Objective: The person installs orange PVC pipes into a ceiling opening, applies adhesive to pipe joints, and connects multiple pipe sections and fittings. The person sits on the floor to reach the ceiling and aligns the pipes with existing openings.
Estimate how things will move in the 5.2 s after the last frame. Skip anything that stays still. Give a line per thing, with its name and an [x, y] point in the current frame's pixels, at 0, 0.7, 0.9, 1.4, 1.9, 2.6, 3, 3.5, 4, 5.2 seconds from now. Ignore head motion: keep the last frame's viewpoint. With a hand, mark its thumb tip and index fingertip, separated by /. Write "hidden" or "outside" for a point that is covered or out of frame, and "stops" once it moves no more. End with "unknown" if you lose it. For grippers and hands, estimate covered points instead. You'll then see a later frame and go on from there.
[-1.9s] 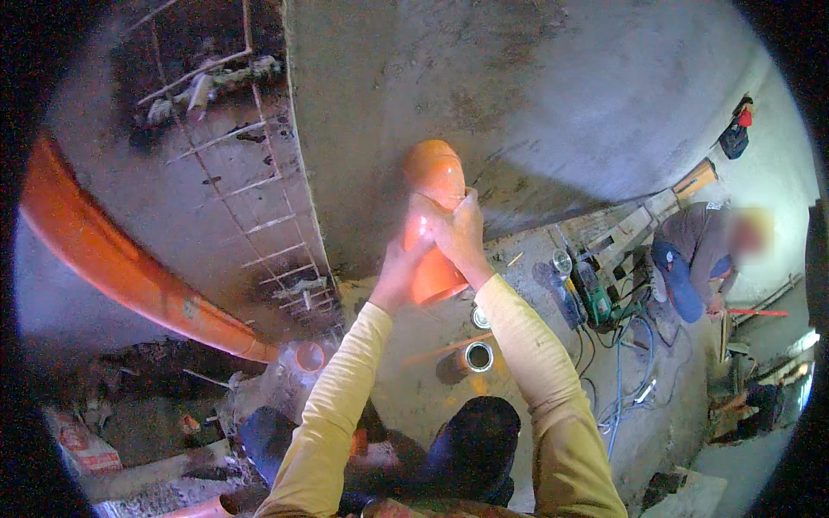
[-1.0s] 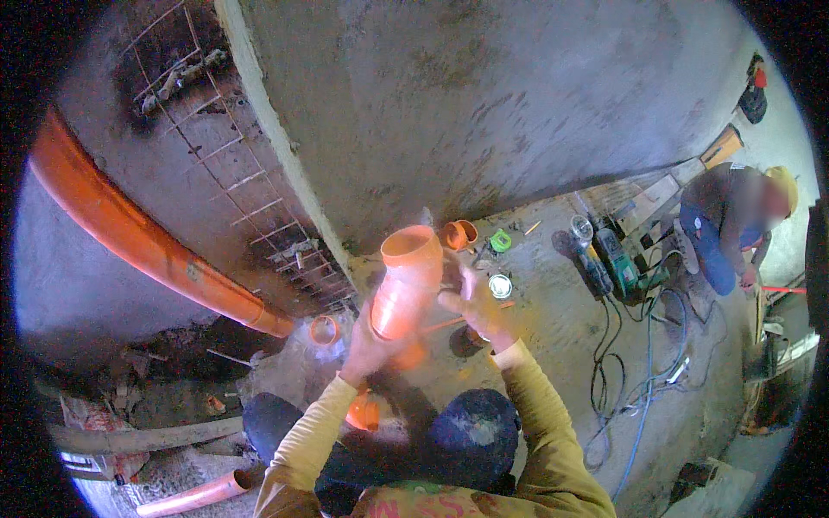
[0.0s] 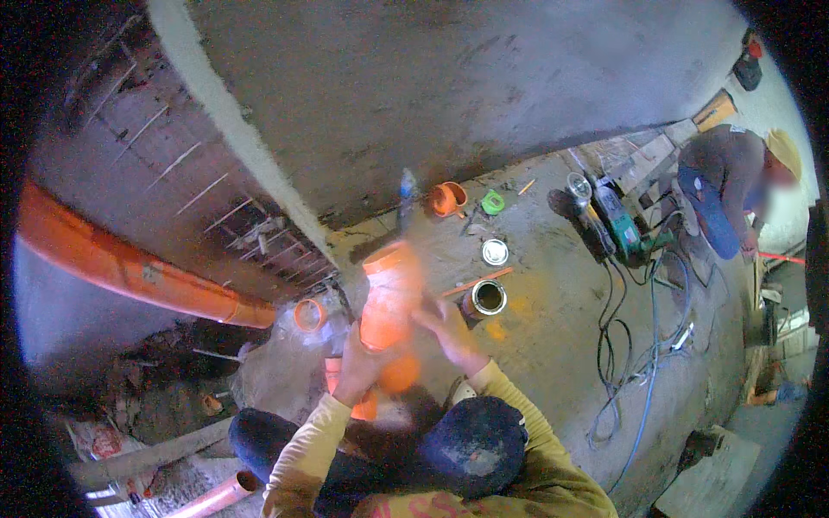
orange PVC offset pipe assembly: [390, 298] [384, 319] [382, 326] [406, 322] [404, 330] [429, 362] [424, 351] [415, 347] [411, 342] [439, 318]
left hand: [407, 345]/[377, 313] [385, 345]/[375, 330] [395, 346]/[384, 331] [408, 348]/[389, 328] [405, 350]/[385, 332] [439, 375]/[433, 364] [441, 364]/[427, 352] [431, 360]/[413, 350] [415, 354]/[408, 345] [422, 330]/[442, 314]
right hand: [414, 312]/[410, 288] [423, 333]/[422, 322] [426, 322]/[437, 298] outside unknown

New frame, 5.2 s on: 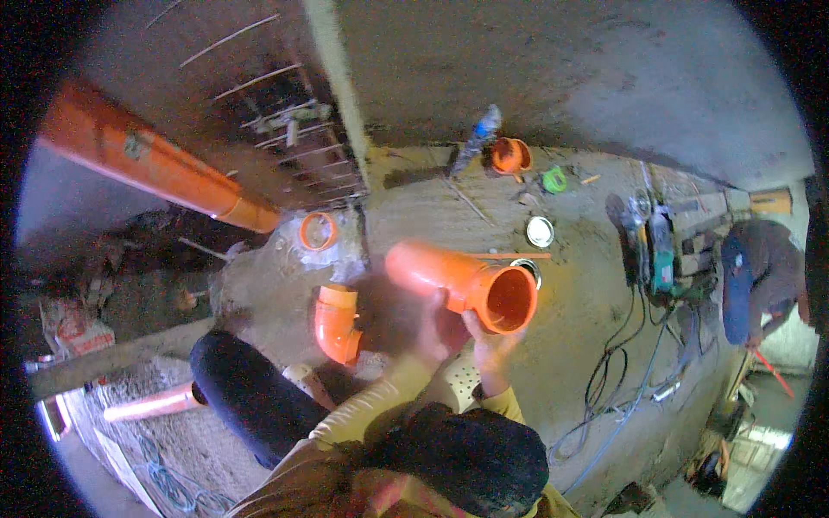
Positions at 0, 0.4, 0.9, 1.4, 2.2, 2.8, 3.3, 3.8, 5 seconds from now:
orange PVC offset pipe assembly: [460, 282] [480, 293] [504, 279] [506, 258] [438, 276] [438, 276] [440, 282] [431, 278] [458, 269]
orange PVC elbow fitting: [335, 325] [339, 322] [363, 297] [350, 294] [347, 299] [346, 293] [348, 299] [337, 295] [338, 326]
left hand: [439, 291]/[464, 279] [344, 308]/[314, 289] [385, 299]/[354, 284] [357, 298]/[340, 289] [343, 297]/[330, 286] [342, 291]/[336, 282] [350, 299]/[335, 288] [339, 293]/[330, 287] [330, 290]/[331, 287]
right hand: [450, 321]/[488, 282] [499, 286]/[531, 260] [492, 285]/[524, 260] [541, 267]/[573, 248] [474, 272]/[504, 248] [474, 274]/[508, 248] [469, 280]/[503, 260] [460, 283]/[498, 261] [506, 260]/[520, 246]

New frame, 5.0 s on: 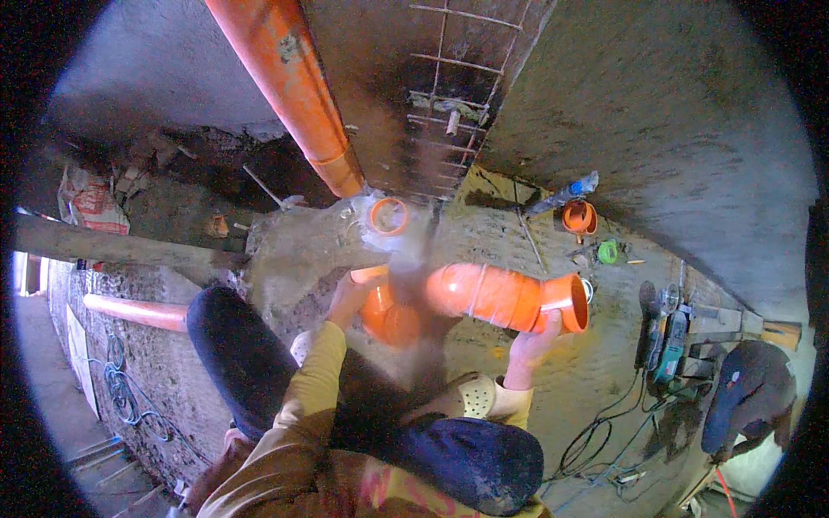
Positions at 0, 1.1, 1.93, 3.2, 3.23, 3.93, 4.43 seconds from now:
orange PVC offset pipe assembly: [508, 299] [484, 306] [492, 308] [489, 330] [480, 328] [487, 343] [455, 279]
left hand: [383, 275]/[382, 272] [384, 300]/[338, 266] [381, 300]/[340, 267] [338, 229]/[337, 226] [328, 224]/[329, 219] [370, 210]/[362, 193] [341, 188]/[335, 182]
right hand: [554, 306]/[567, 299] [489, 310]/[525, 278] [488, 311]/[525, 278] [495, 323]/[526, 297] [489, 323]/[518, 297] [511, 342]/[528, 327] [463, 289]/[503, 254]

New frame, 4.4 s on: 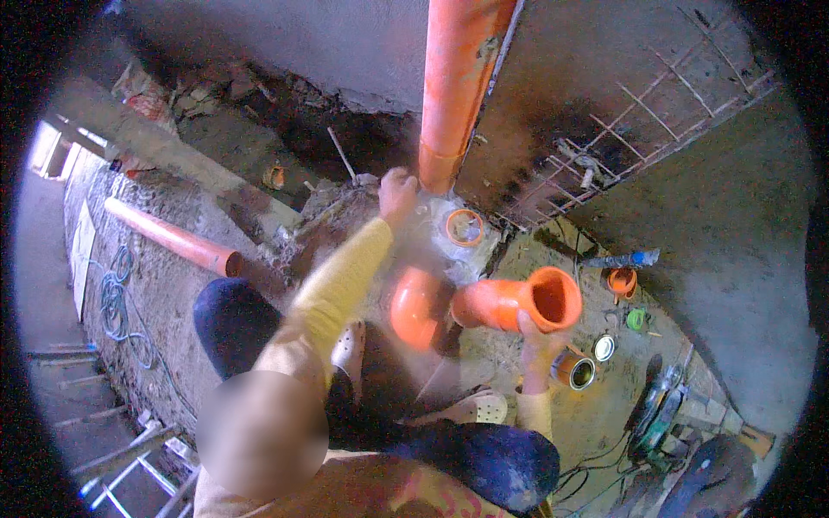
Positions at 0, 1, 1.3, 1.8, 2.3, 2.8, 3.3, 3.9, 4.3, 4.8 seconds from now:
orange PVC offset pipe assembly: [513, 304] [380, 159] [385, 152] [405, 169] [415, 176] [410, 165] [414, 165] [416, 162] [389, 139] [358, 159]
left hand: [421, 181]/[415, 173] [391, 183]/[383, 144] [398, 173]/[397, 131] [416, 183]/[417, 154] [425, 188]/[427, 159] [424, 179]/[417, 147] [428, 179]/[422, 148] [429, 176]/[424, 146] [405, 154]/[393, 125] [333, 135]/[355, 140]
right hand: [520, 316]/[560, 295] [408, 218]/[436, 194] [435, 201]/[454, 196] [441, 183]/[460, 185] [436, 183]/[454, 184] [435, 177]/[453, 177] [436, 180]/[457, 194] [440, 171]/[442, 179] [441, 191]/[444, 192] [441, 234]/[453, 229]

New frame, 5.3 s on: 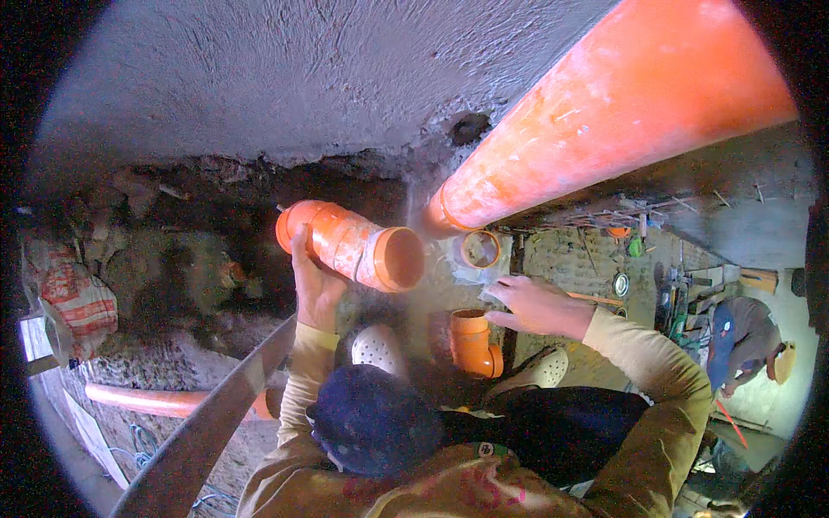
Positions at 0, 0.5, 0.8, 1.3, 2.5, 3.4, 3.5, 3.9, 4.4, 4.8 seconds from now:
orange PVC offset pipe assembly: [347, 242] [334, 255] [324, 282] [324, 349] [412, 336] [440, 332] [441, 332] [433, 321] [350, 326] [396, 368]
small whitish rag: hidden hidden hidden hidden hidden [501, 345] [498, 346] [481, 329] [479, 332] [477, 322]
left hand: [300, 226]/[329, 212] [338, 253]/[309, 233] [341, 269]/[310, 244] [300, 333]/[282, 309] [380, 320]/[386, 297] [418, 302]/[423, 294] [420, 303]/[425, 294] [408, 317]/[399, 298] [337, 365]/[318, 333] [363, 351]/[356, 321]
right hand: [489, 317]/[489, 288] [523, 315]/[523, 303] [510, 346]/[507, 333] [511, 318]/[512, 300] [508, 325]/[503, 312] [502, 355]/[497, 333] [500, 352]/[495, 330] [476, 330]/[470, 325] [487, 341]/[479, 337] [483, 322]/[476, 327]

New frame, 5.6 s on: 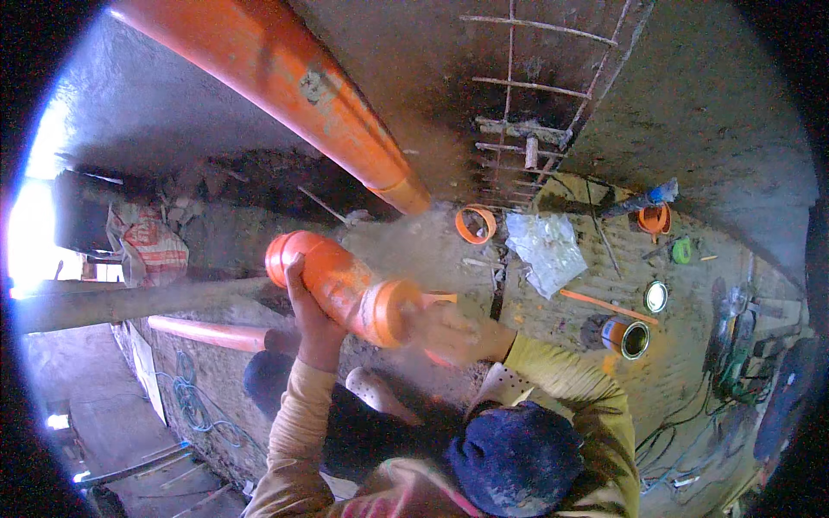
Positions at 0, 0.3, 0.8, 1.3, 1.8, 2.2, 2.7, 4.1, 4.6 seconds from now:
orange PVC offset pipe assembly: [342, 286] [355, 292] [348, 281] [298, 280] [306, 273] [416, 276] [552, 281] [542, 271] [532, 266]
orange PVC elbow fitting: [439, 350] [439, 350] [439, 350] [439, 350] [439, 350] [439, 350] [439, 350] [359, 293] [341, 293]
small whitish rag: [414, 321] [451, 242] [420, 292] [441, 329] [549, 274] hidden hidden hidden hidden
left hand: [297, 256]/[329, 242] [310, 253]/[341, 245] [305, 260]/[331, 243] [277, 309]/[280, 277] [292, 293]/[287, 257] [438, 327]/[413, 254] [396, 274]/[377, 247] [447, 273]/[419, 267] [445, 273]/[412, 267]
right hand: [430, 338]/[413, 333] [457, 276]/[446, 263] [425, 303]/[414, 283] [448, 329]/[447, 331] [535, 263]/[538, 250] [456, 335]/[475, 248] [575, 291]/[606, 264] [579, 286]/[609, 267] [573, 282]/[597, 256]

